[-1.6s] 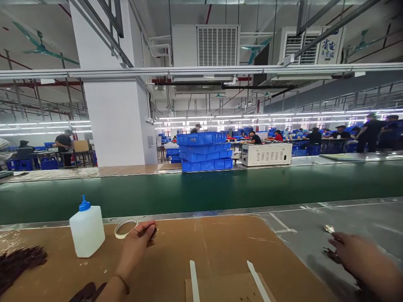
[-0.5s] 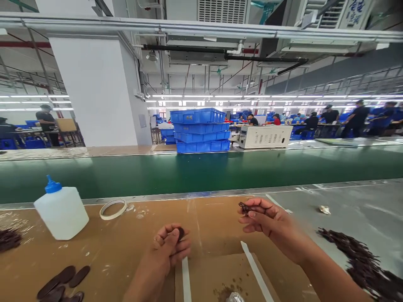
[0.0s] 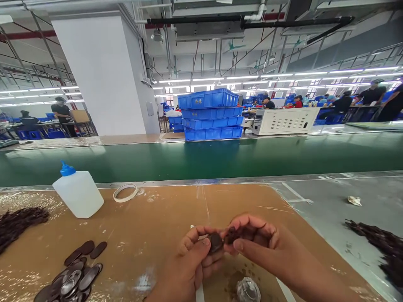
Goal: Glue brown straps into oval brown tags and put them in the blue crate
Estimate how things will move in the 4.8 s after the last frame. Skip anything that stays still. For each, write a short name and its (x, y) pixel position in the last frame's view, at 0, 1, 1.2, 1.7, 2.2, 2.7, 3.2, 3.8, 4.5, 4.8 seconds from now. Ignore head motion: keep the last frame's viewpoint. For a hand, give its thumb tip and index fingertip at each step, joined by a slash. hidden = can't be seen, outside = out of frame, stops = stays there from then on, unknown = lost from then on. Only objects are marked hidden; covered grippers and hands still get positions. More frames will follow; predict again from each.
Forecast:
oval brown tag: (215, 242) (199, 225) (196, 223) (195, 221) (194, 220) (194, 220) (199, 225) (222, 254) (221, 255) (222, 260)
small brown strap: (231, 235) (246, 269) (245, 269) (245, 270) (244, 271) (247, 272) (256, 269) (236, 254) (230, 260) (229, 260)
left hand: (213, 235)/(215, 232) (205, 230)/(202, 213) (202, 227)/(198, 212) (200, 225)/(197, 211) (199, 224)/(197, 210) (200, 225)/(196, 211) (205, 234)/(198, 214) (226, 267)/(222, 235) (231, 270)/(223, 240) (231, 269)/(224, 245)
right hand: (228, 234)/(226, 232) (246, 272)/(252, 282) (243, 272)/(254, 282) (245, 276)/(257, 286) (246, 277)/(257, 287) (252, 282)/(262, 289) (248, 267)/(259, 274) (239, 250)/(236, 250) (233, 264)/(231, 268) (227, 260)/(231, 275)

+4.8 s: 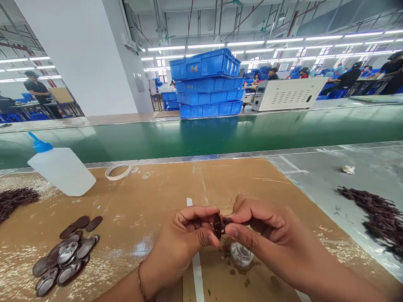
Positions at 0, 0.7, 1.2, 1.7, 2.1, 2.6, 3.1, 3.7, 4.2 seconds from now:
right hand: (223, 226)/(227, 238) (223, 226)/(236, 245) (221, 222)/(234, 241) (221, 226)/(231, 242) (221, 227)/(230, 243) (220, 224)/(231, 240) (221, 225)/(234, 241) (225, 221)/(228, 233) (227, 219)/(223, 223)

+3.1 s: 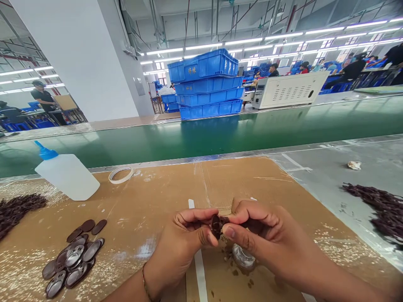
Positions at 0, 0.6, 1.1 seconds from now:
right hand: (221, 226)/(234, 242) (225, 222)/(229, 234) (226, 220)/(224, 224)

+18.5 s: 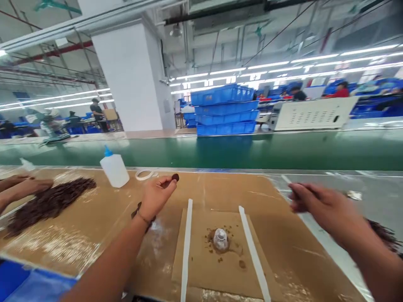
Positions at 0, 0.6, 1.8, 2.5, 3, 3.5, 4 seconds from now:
oval brown tag: (175, 178) (202, 187) (213, 195) (217, 201) (199, 186) (196, 183) (198, 183)
small brown strap: (293, 196) (237, 185) (227, 190) (222, 196) (228, 214) (220, 226) (219, 227)
left hand: (176, 180)/(176, 183) (203, 186)/(199, 185) (216, 199)/(209, 188) (221, 206)/(226, 189) (205, 190)/(203, 181) (202, 185)/(200, 181) (202, 187)/(200, 180)
right hand: (297, 183)/(290, 195) (241, 184)/(234, 184) (222, 193)/(222, 187) (224, 193)/(220, 192) (227, 211)/(228, 209) (218, 227)/(219, 235) (217, 230)/(218, 236)

